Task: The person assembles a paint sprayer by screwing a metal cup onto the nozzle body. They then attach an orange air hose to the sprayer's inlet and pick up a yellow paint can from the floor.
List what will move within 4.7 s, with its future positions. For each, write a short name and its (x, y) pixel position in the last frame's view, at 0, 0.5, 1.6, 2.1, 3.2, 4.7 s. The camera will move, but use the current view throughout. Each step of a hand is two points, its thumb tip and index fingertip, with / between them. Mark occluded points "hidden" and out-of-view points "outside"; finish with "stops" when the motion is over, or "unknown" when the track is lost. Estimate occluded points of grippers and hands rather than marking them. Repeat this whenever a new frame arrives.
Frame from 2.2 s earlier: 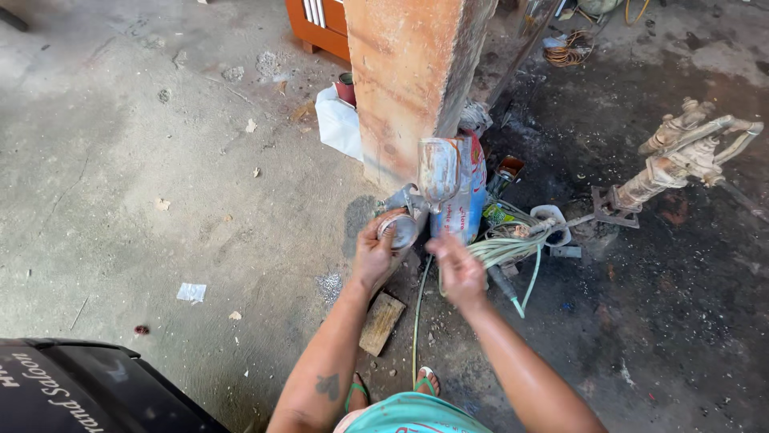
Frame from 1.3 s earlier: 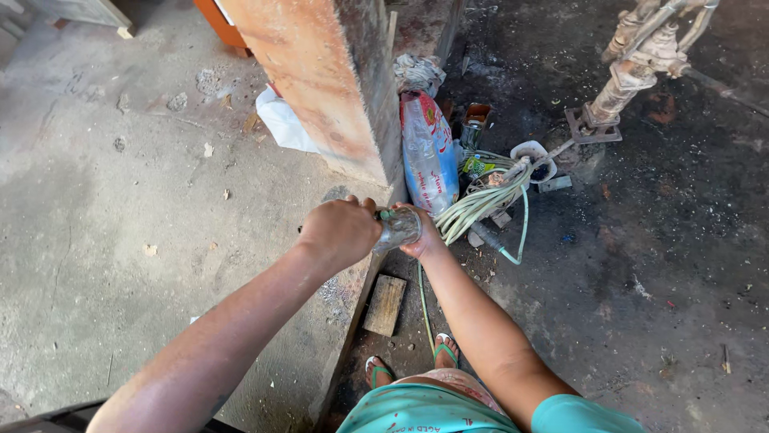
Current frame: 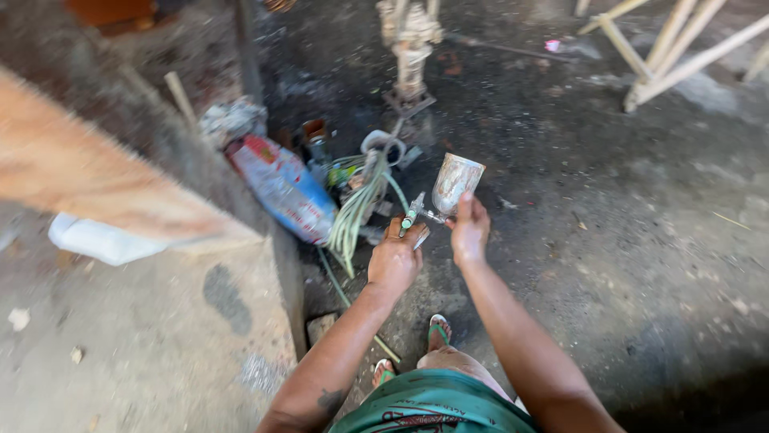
metal spray gun with paint cup: (442, 202) (635, 201) (583, 29) outside outside outside
round metal cup lid: (418, 238) (584, 210) (567, 42) outside outside outside
green nozzle air cap: hidden (719, 211) hidden outside outside outside
left hand: (415, 247)/(422, 225) (588, 202)/(596, 197) (566, 31)/(565, 45) outside outside outside
right hand: (469, 193)/(462, 191) (742, 200)/(735, 193) (698, 164)/(705, 167) outside outside outside

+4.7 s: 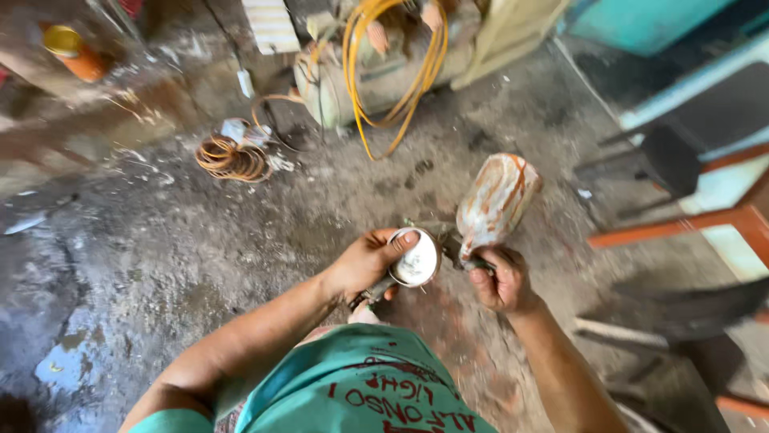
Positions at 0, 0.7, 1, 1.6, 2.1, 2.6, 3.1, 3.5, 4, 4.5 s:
metal spray gun with paint cup: (473, 226) (437, 111) (433, 96) (417, 90) (418, 86) (416, 88) (416, 86) (395, 83) (407, 88) (414, 91)
round metal cup lid: (413, 257) (388, 157) (389, 142) (370, 138) (380, 140) (371, 133) (375, 132) (362, 132) (373, 138) (374, 135)
green nozzle air cap: (477, 262) (448, 143) (442, 137) (428, 124) (430, 124) (431, 123) (423, 116) (417, 110) (425, 127) (425, 130)
left hand: (415, 233)/(428, 254) (382, 138)/(399, 151) (388, 130)/(392, 138) (361, 118)/(379, 137) (376, 122)/(388, 128) (366, 112)/(382, 133) (367, 113)/(382, 120) (353, 114)/(371, 130) (365, 119)/(383, 135) (366, 116)/(382, 129)
right hand: (475, 274)/(474, 260) (447, 150)/(442, 148) (429, 132)/(430, 144) (425, 137)/(428, 107) (435, 119)/(426, 149) (424, 136)/(429, 106) (432, 112)/(428, 138) (422, 126)/(422, 101) (431, 125)/(428, 134) (442, 106)/(420, 132)

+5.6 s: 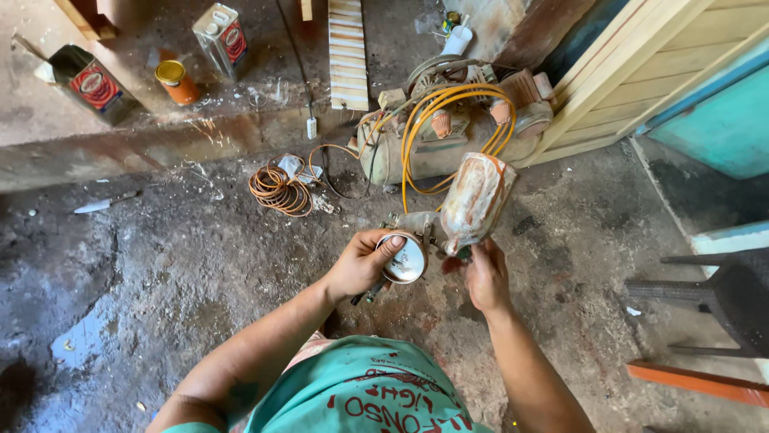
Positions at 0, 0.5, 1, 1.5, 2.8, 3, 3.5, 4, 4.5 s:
metal spray gun with paint cup: (457, 223) (493, 207) (508, 220) (437, 223) (432, 210) (446, 209) (481, 189) (496, 175) (489, 199)
round metal cup lid: (401, 257) (433, 281) (441, 313) (393, 188) (341, 150) (378, 181) (431, 270) (479, 292) (494, 328)
green nozzle air cap: (464, 253) (442, 245) (420, 238) (399, 230) (360, 201) (370, 218) hidden hidden hidden
left hand: (399, 241)/(415, 248) (428, 277)/(435, 265) (428, 314)/(434, 304) (381, 179)/(406, 194) (332, 147)/(350, 162) (372, 173)/(383, 191) (435, 278)/(438, 256) (418, 268)/(428, 266) (440, 250)/(445, 227)
right hand: (480, 239)/(459, 231) (466, 263)/(461, 203) (472, 254)/(460, 188) (447, 232)/(404, 232) (412, 270)/(420, 240) (426, 271)/(437, 236) (451, 247)/(443, 238) (504, 240)/(472, 263) (515, 275)/(477, 254)

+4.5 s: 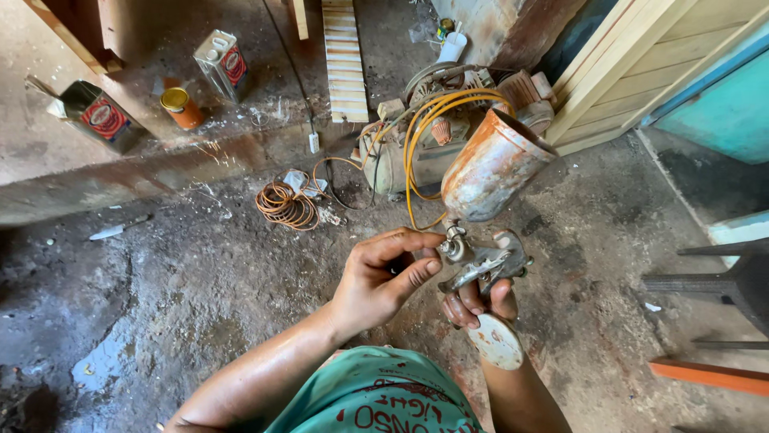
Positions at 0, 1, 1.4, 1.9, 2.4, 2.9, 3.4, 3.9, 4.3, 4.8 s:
metal spray gun with paint cup: (483, 210) (488, 222) (506, 226) (530, 244) (435, 240) (439, 250) (433, 261) (434, 273) stops
round metal cup lid: (495, 340) (499, 335) (502, 331) (521, 331) (477, 339) (474, 352) (466, 368) (475, 372) (477, 378) (472, 381)
green nozzle air cap: hidden hidden hidden hidden (357, 259) (388, 261) (404, 275) (413, 289) (419, 300) (420, 305)
left hand: (434, 267)/(438, 243) (446, 292)/(446, 280) (442, 309)/(445, 294) (434, 298)/(442, 281) (355, 255)/(362, 246) (381, 261)/(396, 244) (397, 281)/(402, 269) (413, 301)/(414, 290) (417, 315)/(419, 301) (429, 321)/(436, 304)
right hand: (513, 285)/(474, 266) (495, 305)/(477, 268) (498, 303)/(479, 272) (499, 296)/(507, 253) (450, 296)/(441, 261) (452, 306)/(444, 272) (442, 317)/(439, 296) (447, 327)/(445, 299) (452, 332)/(444, 298) (449, 335)/(442, 331)

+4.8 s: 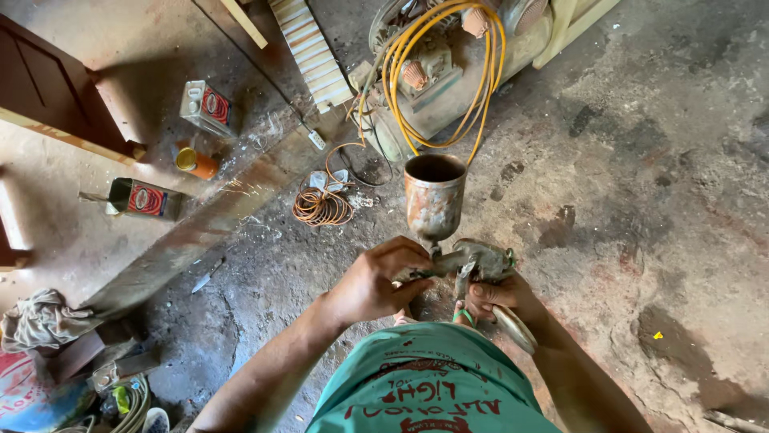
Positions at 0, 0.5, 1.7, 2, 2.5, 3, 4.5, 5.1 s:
metal spray gun with paint cup: (441, 231) (445, 227) (430, 243) (432, 232) (422, 239) (413, 251) (438, 266) (447, 238)
round metal cup lid: (514, 328) (513, 328) (507, 335) (501, 330) (496, 333) (485, 346) (513, 364) (474, 345)
green nozzle air cap: (411, 273) (423, 260) (417, 263) (416, 264) (407, 270) (399, 280) hidden (416, 253)
left hand: (427, 287)/(427, 267) (427, 276)/(420, 256) (417, 288)/(421, 274) (423, 277)/(422, 248) (410, 287)/(399, 279) (403, 290)/(406, 281) (425, 304)/(426, 292) (435, 272)/(409, 229)
right hand: (472, 287)/(467, 284) (470, 284)/(464, 281) (464, 300)/(448, 266) (463, 290)/(447, 266) (456, 299)/(443, 277) (443, 310)/(438, 303) (466, 323)/(453, 317) (450, 297)/(449, 295)

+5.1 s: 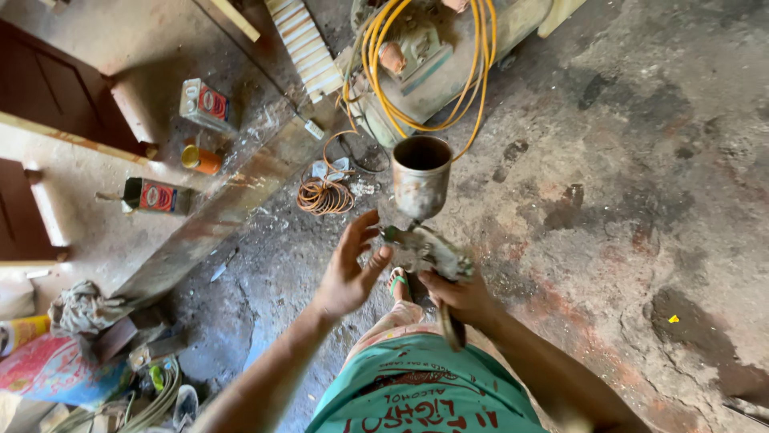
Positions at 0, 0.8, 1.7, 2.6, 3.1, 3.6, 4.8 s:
metal spray gun with paint cup: (422, 218) (278, 180) (166, 172) (202, 161) (95, 111) (10, 105) outside
round metal cup lid: (452, 325) (357, 263) (289, 160) (239, 118) stops
green nozzle air cap: (390, 235) hidden hidden hidden (83, 106) (23, 101) (26, 93)
left hand: (395, 253)/(375, 210) (309, 210)/(268, 189) (130, 203)/(176, 175) (174, 189)/(194, 172) (92, 136)/(108, 137) (22, 141)/(46, 141) (18, 129)/(42, 133)
right hand: (425, 277)/(425, 276) (322, 241)/(317, 219) (269, 142)/(274, 156) (149, 115)/(153, 123) (89, 114)/(85, 98) (31, 113)/(21, 101) (29, 100)/(18, 84)

